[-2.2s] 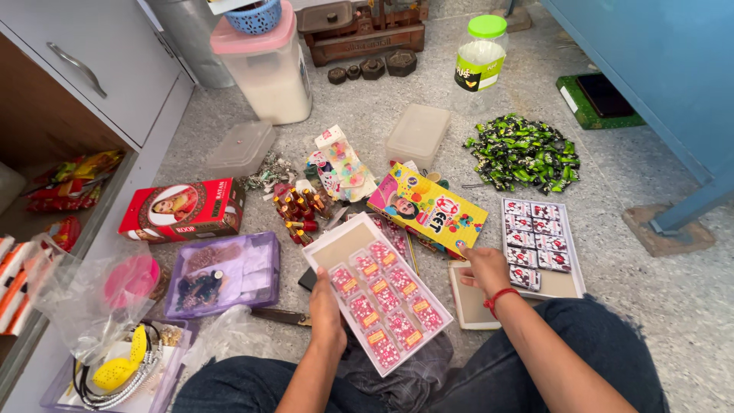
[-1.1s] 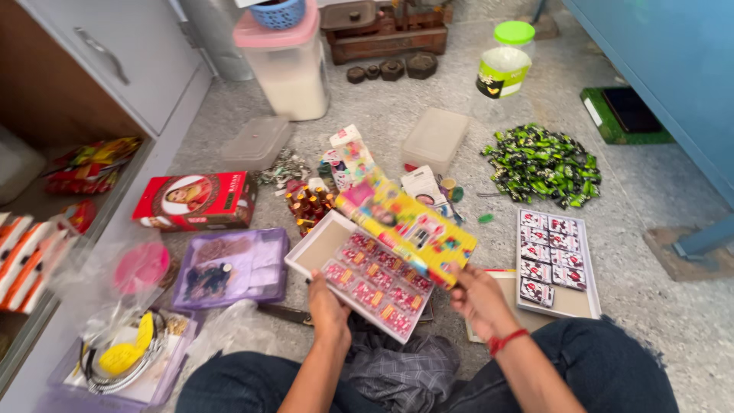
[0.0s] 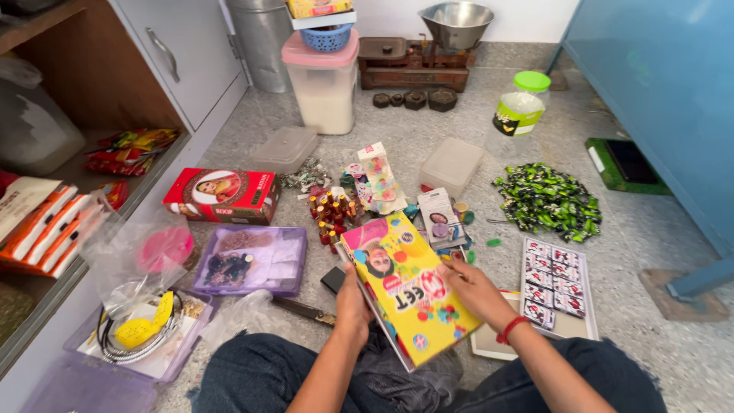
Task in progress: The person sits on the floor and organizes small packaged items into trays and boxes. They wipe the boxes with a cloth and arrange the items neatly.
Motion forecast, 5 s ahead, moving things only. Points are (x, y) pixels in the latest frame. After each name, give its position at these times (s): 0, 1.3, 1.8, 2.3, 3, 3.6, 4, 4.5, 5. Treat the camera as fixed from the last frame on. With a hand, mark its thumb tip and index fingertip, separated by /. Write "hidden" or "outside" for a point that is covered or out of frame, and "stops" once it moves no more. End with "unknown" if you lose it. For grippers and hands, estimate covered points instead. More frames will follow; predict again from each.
yellow Meet box lid: (409, 287) (292, 236) (292, 242) (329, 216) (360, 282) (301, 226) (347, 254) (338, 241) (299, 226)
grey checked cloth: (407, 381) (382, 367) (432, 296) (379, 264) (394, 226) (362, 260) (406, 249) (394, 237) (392, 274)
left hand: (350, 264)/(373, 267) (259, 225)/(265, 220) (266, 239)/(266, 231) (307, 251)/(333, 237) (330, 243)/(345, 239) (256, 230)/(286, 212) (305, 224)/(330, 221) (298, 205)/(318, 204) (241, 215)/(263, 204)
right hand: (441, 269)/(437, 270) (405, 387)/(420, 354) (448, 259)/(437, 257) (299, 278)/(306, 231) (325, 197)/(339, 175) (320, 279)/(324, 241) (375, 205)/(384, 191) (350, 193)/(358, 180) (366, 222)/(373, 216)

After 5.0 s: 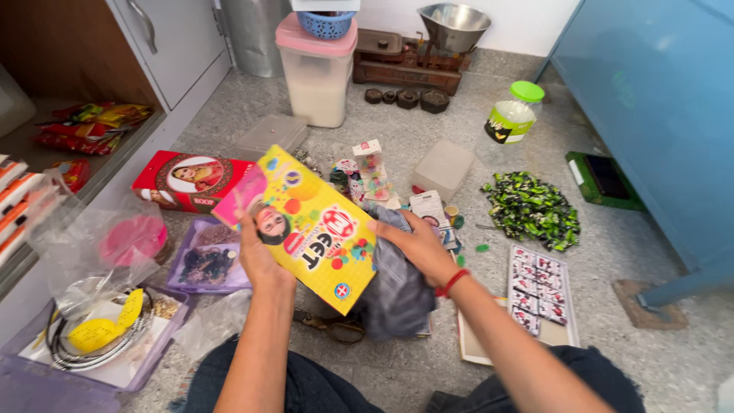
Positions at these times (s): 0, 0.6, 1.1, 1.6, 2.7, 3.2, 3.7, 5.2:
yellow Meet box lid: (298, 227) (351, 231) (386, 318) (373, 287) (399, 260) (383, 237) (327, 222) (201, 171)
grey checked cloth: (396, 281) (430, 284) (478, 281) (450, 260) (458, 236) (403, 337) (400, 304) (380, 278)
left hand: (235, 212)/(258, 201) (258, 206)/(268, 204) (381, 282)/(388, 281) (358, 250)/(366, 253) (367, 234)/(376, 239) (345, 221)/(350, 234) (289, 214)/(298, 233) (219, 187)/(216, 192)
right hand: (374, 226)/(377, 220) (418, 216)/(414, 206) (414, 243)/(405, 229) (427, 205)/(427, 201) (453, 192)/(430, 192) (426, 220)/(400, 220) (415, 230)/(389, 237) (405, 228)/(404, 241)

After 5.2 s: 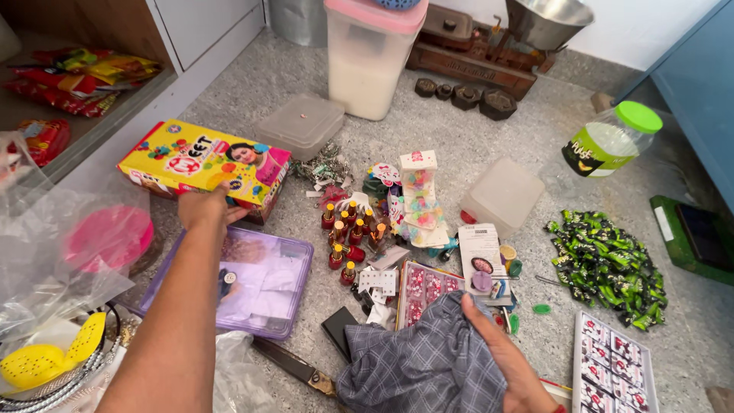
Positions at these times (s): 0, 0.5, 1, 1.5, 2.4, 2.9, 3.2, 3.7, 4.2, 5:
grey checked cloth: (424, 367) outside outside outside stops
tray of pink and dark packets: (429, 293) (429, 293) (429, 293) (421, 327) (415, 327) (431, 315) (430, 296) (434, 304) (442, 305) (451, 300)
red and yellow Gangore box lid: hidden hidden hidden (408, 347) (403, 327) (421, 328) (413, 322) (412, 329) (413, 334) (416, 342)
left hand: (226, 184)/(222, 188) (287, 196)/(272, 208) (452, 396)/(449, 399) (403, 372)/(390, 364) (403, 343)/(391, 340) (424, 340)/(421, 352) (417, 332)/(426, 338) (417, 356)/(429, 366) (416, 348)/(423, 351) (418, 366)/(404, 354)
right hand: (469, 301)/(456, 305) (525, 322)/(488, 332) (540, 396)/(505, 390) outside/(515, 387) (476, 388)/(477, 384) (498, 387)/(498, 385) (515, 371)/(510, 367) (512, 387)/(529, 391) (520, 382)/(535, 390) (537, 366)/(527, 339)

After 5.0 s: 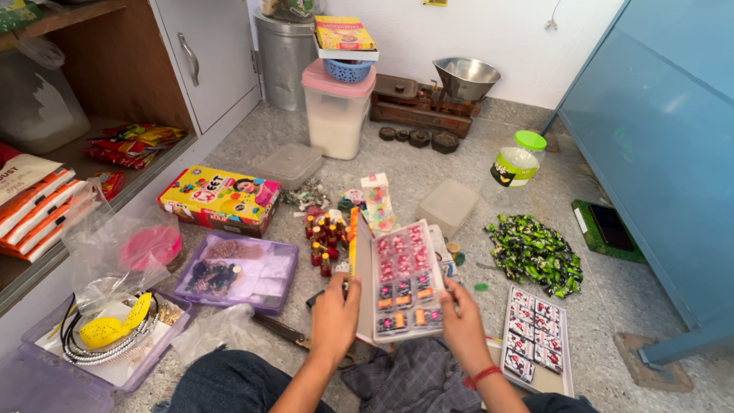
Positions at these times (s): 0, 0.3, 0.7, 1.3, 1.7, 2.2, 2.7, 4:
grey checked cloth: (407, 379) (407, 379) (407, 379) (407, 379) (407, 379) (402, 379) (442, 323) (378, 267)
tray of pink and dark packets: (407, 281) (402, 282) (417, 300) hidden hidden hidden hidden hidden
red and yellow Gangore box lid: (357, 270) (373, 262) (373, 288) (385, 292) (384, 305) (339, 277) (335, 270) (371, 272)
left hand: (355, 279)/(352, 282) (380, 298)/(366, 283) (373, 294)/(363, 268) (359, 288)/(353, 289) (350, 276)/(358, 282) (306, 260)/(307, 260) (300, 255)/(310, 246) (358, 287)/(367, 277)
right hand: (443, 292)/(440, 280) (428, 304)/(422, 290) (435, 315)/(425, 303) (436, 300)/(416, 298) (425, 315)/(417, 307) (424, 380)/(451, 326) (478, 279)/(463, 286) (314, 292)/(331, 265)

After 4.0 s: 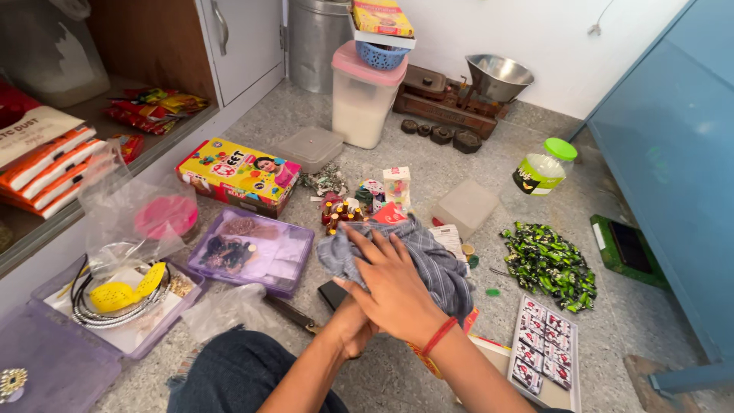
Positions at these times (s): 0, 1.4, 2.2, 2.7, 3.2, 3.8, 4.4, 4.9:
grey checked cloth: (413, 266) (391, 350) (501, 348) (450, 372) (429, 347) (431, 361) (429, 355) (412, 352)
red and yellow Gangore box lid: (396, 270) (346, 253) (416, 294) (460, 291) (418, 261) (418, 269) (343, 197) (246, 175)
left hand: (382, 284)/(390, 274) (323, 243)/(324, 235) (366, 250)/(368, 250) (382, 265)/(390, 270) (350, 255)/(362, 257) (367, 263)/(375, 266) (315, 212)/(316, 217) (249, 183)/(242, 192)
right hand: (343, 285)/(360, 259) (407, 290)/(402, 280) (503, 282)/(491, 273) (474, 268)/(454, 253) (470, 273)/(448, 261) (444, 292)/(427, 291) (452, 309)/(438, 319) (417, 339)/(420, 319)

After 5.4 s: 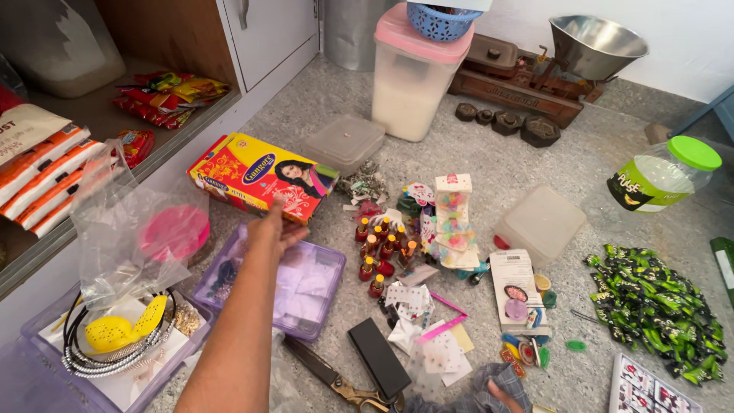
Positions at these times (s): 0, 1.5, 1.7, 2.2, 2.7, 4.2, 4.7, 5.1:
grey checked cloth: (476, 396) outside outside stops
white tray of black-and-white packets: (651, 392) (651, 392) (651, 392) outside outside (452, 333) (458, 343) (454, 338)
left hand: (282, 194)/(290, 210) (409, 254)/(411, 280) (431, 305)/(431, 325) (407, 316)/(409, 328) (406, 313)/(409, 325) (443, 324)/(447, 318) (460, 341)/(461, 330) (456, 340)/(452, 320)
right hand: (473, 364)/(476, 356) (483, 382)/(494, 394) (554, 401)/outside outside outside outside/(550, 358) outside (612, 403)/(612, 382)

